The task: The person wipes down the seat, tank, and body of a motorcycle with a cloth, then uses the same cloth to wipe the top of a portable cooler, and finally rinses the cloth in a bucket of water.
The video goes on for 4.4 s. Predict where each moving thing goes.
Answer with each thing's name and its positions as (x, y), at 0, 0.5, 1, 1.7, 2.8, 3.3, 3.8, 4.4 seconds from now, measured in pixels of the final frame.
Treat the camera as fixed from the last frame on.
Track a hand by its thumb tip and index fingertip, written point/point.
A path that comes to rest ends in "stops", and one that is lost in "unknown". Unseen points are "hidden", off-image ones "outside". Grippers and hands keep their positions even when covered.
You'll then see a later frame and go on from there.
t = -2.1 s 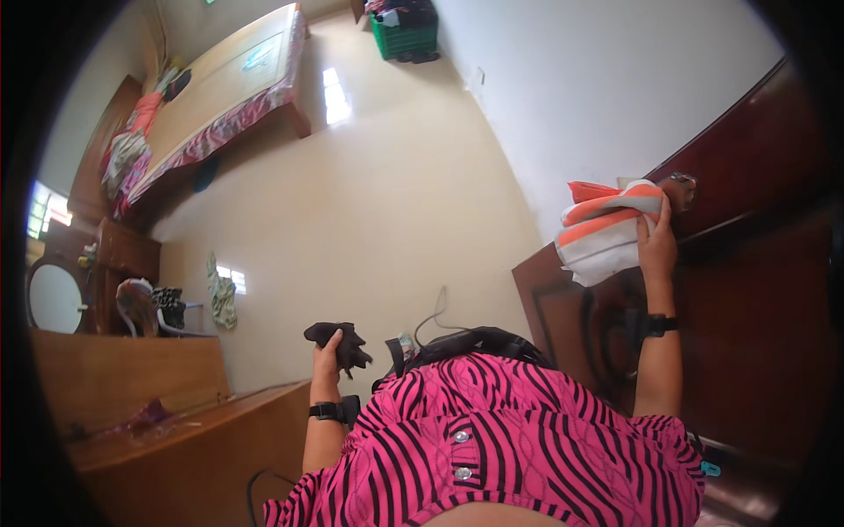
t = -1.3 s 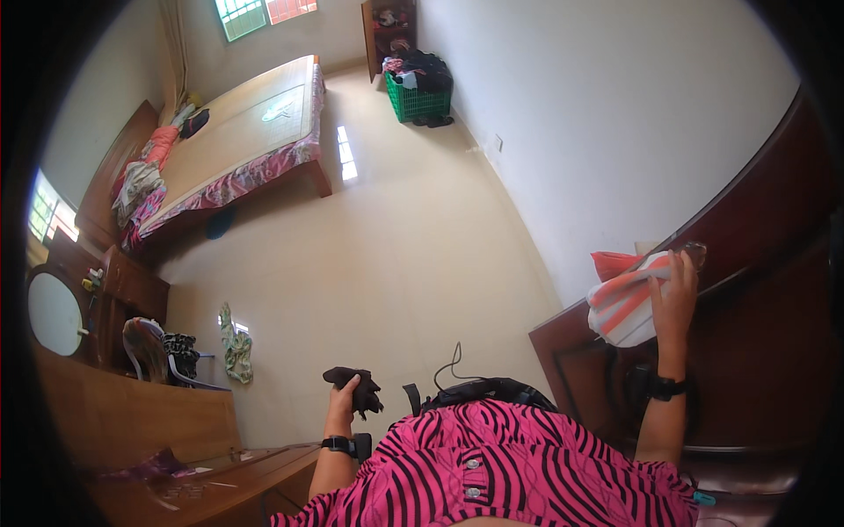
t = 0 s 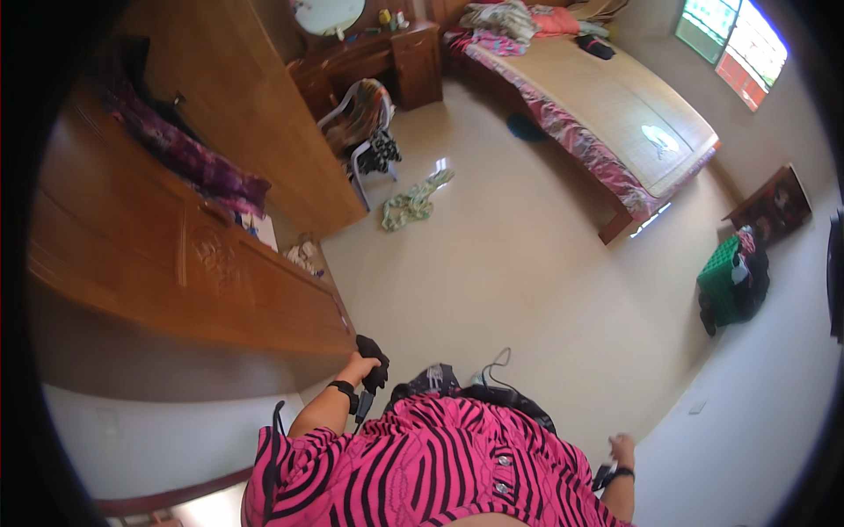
black cloth: (373, 362) (355, 387) (350, 295) (389, 325) (509, 251) (492, 251) (501, 267) (573, 274)
plastic chair draped with clothes: (361, 132) (361, 132) (361, 132) (361, 132) (375, 152) (392, 136) (396, 154) (359, 310)
left hand: (379, 362)/(371, 357) (359, 383)/(353, 379) (356, 291)/(350, 290) (388, 313)/(380, 321) (510, 242)/(499, 259) (490, 245)/(482, 261) (501, 258)/(497, 277) (570, 271)/(575, 288)
right hand: (606, 440)/(614, 437) (581, 305)/(582, 293) (587, 250)/(590, 257) (435, 93)/(438, 98) (408, 143)/(406, 143) (414, 120)/(412, 122) (402, 114)/(394, 118) (329, 261)/(324, 268)

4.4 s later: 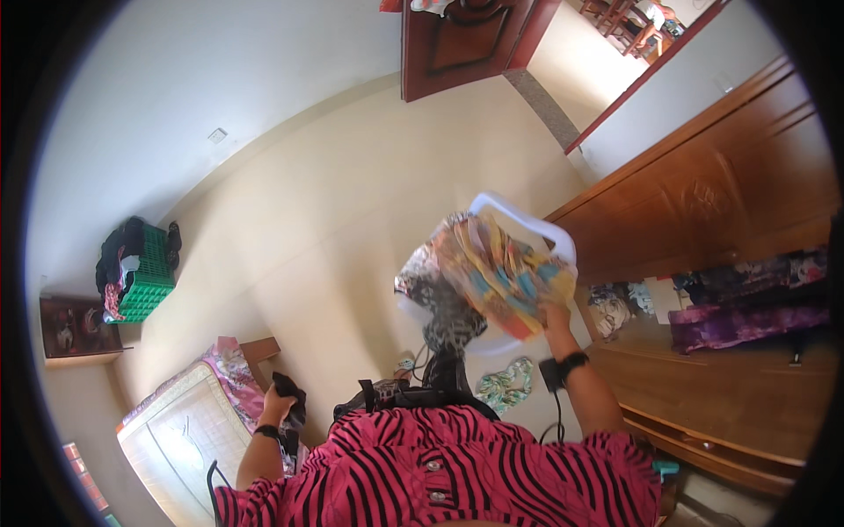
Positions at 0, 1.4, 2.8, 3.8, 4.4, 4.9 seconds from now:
black cloth: (290, 397) (353, 305) (353, 183) (574, 33) outside outside
plastic chair draped with clothes: (485, 279) (411, 144) (427, 90) (434, 80) (438, 86) (443, 78)
left hand: (294, 399)/(285, 384) (359, 300)/(342, 298) (360, 178)/(348, 180) (475, 88)/(448, 85) (480, 96)/(461, 93) (476, 80)/(444, 78)
right hand: (538, 305)/(539, 297) (464, 134)/(469, 137) (472, 82)/(475, 78) (575, 29)/(570, 30) outside outside

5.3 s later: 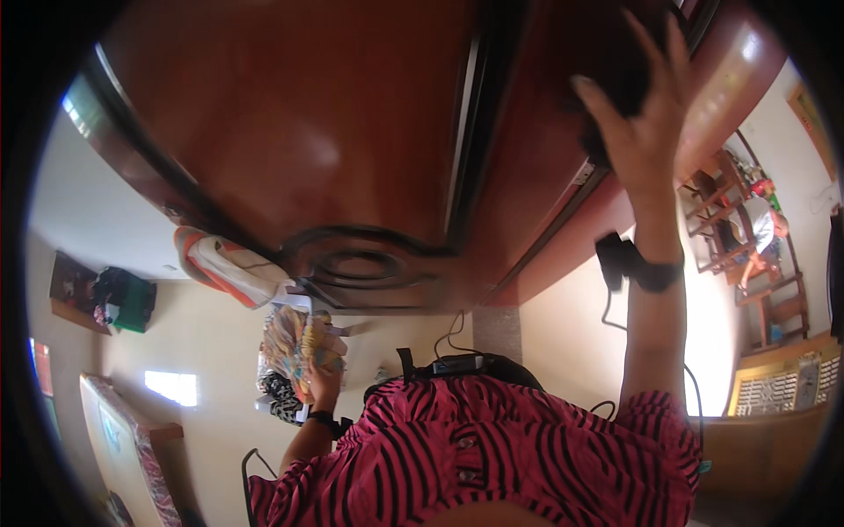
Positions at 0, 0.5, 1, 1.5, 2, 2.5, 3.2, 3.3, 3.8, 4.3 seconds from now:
black cloth: (613, 72) (503, 214) (534, 170) (513, 180) (535, 313) (573, 421) (592, 462) (597, 471) (605, 482) (570, 485)
left hand: (336, 366)/(311, 357) (333, 424)/(320, 424) (324, 392)/(321, 389) (335, 342)/(332, 343) (408, 295)/(403, 295) (490, 304)/(484, 302) (558, 288)/(553, 284) (567, 285)/(562, 281) (648, 364)/(647, 361) (629, 457)/(625, 460)
right hand: (582, 74)/(637, 18) (501, 246)/(477, 229) (520, 202)/(505, 179) (488, 195)/(536, 172) (537, 321)/(540, 324) (580, 416)/(583, 415) (608, 458)/(603, 466) (615, 467)/(609, 476) (590, 488)/(580, 490) (569, 482)/(567, 487)

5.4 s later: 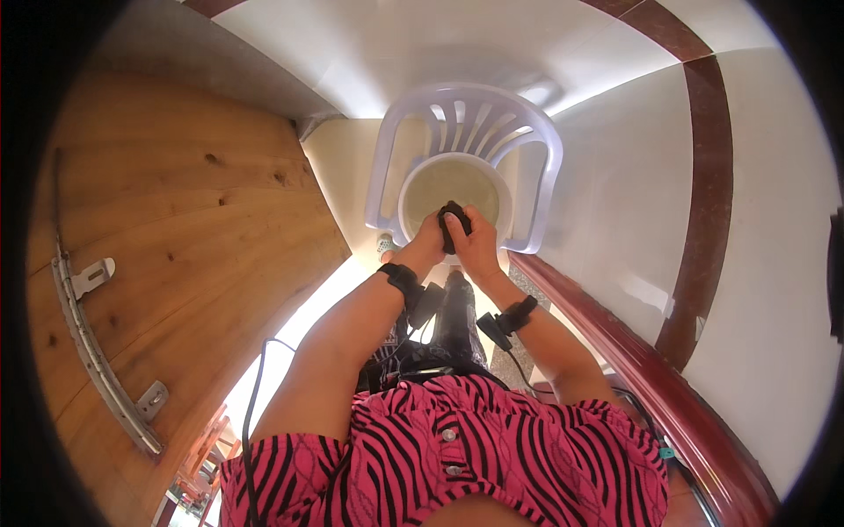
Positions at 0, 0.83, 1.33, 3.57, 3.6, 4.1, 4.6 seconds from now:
black cloth: (452, 224) (451, 221) (452, 239) (451, 226) (446, 226) (451, 255) (471, 235)
left hand: (446, 207)/(460, 210) (419, 240)/(416, 237) (436, 225)/(439, 226) (412, 246)/(414, 242) (410, 245)/(412, 243) (445, 214)/(462, 228) (454, 223)/(475, 229)
right hand: (449, 217)/(456, 217) (468, 232)/(466, 230) (467, 230)/(456, 231) (472, 237)/(474, 230) (471, 236)/(473, 231) (456, 291)/(457, 279) (494, 208)/(491, 203)

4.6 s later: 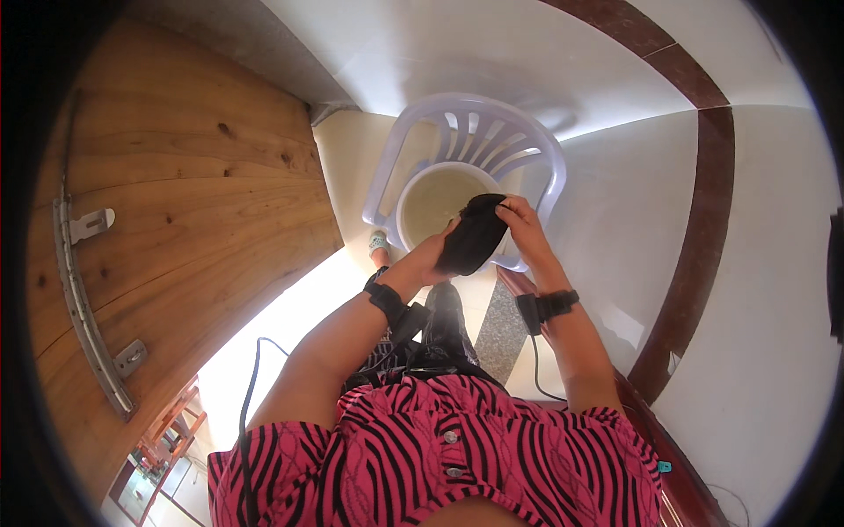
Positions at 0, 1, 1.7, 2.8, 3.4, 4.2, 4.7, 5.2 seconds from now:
black cloth: (473, 235) (478, 243) (482, 241) (484, 254) (480, 248) (497, 256) (501, 220) (492, 203)
left hand: (457, 221)/(477, 230) (479, 263)/(472, 243) (482, 229)/(491, 238) (475, 249)/(496, 254) (492, 264)/(489, 256) (500, 263)/(504, 263) (496, 227)/(512, 218) (487, 236)/(480, 218)
right hand: (500, 210)/(497, 205) (468, 213)/(468, 215) (509, 210)/(475, 211) (484, 231)/(483, 215) (470, 228)/(474, 227) (525, 220)/(488, 202) (503, 204)/(503, 190) (489, 175)/(488, 186)

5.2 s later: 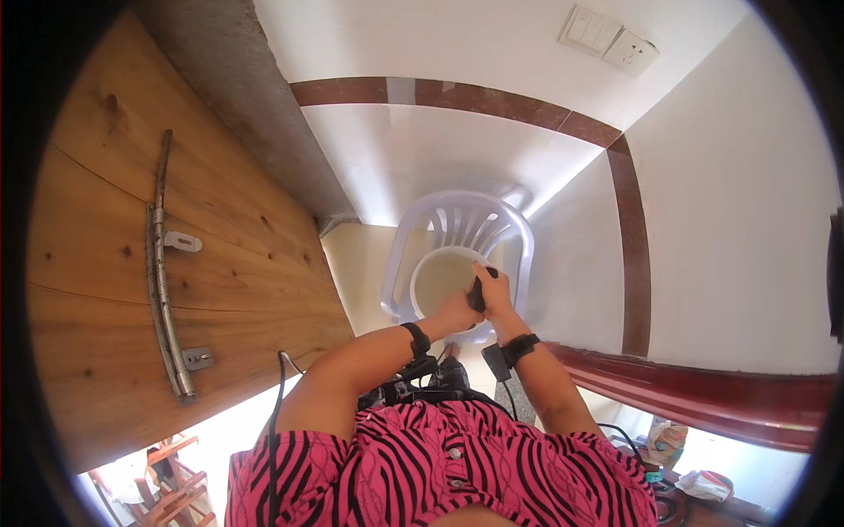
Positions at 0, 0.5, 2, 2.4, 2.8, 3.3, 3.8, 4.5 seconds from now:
black cloth: (481, 289) (489, 284) (521, 266) (486, 243) (470, 252) (478, 268) (465, 279) (275, 472)
left hand: (481, 318)/(474, 305) (479, 297)/(483, 267) (536, 261)/(544, 258) (492, 291)/(500, 287) (482, 289)/(487, 283) (490, 295)/(487, 291) (488, 310)/(488, 305) (262, 487)/(266, 466)
right hand: (475, 264)/(476, 273) (492, 259)/(477, 259) (522, 189)/(507, 204) (462, 214)/(477, 241) (439, 234)/(464, 252) (451, 244)/(472, 260) (439, 266)/(457, 280) (271, 478)/(256, 465)

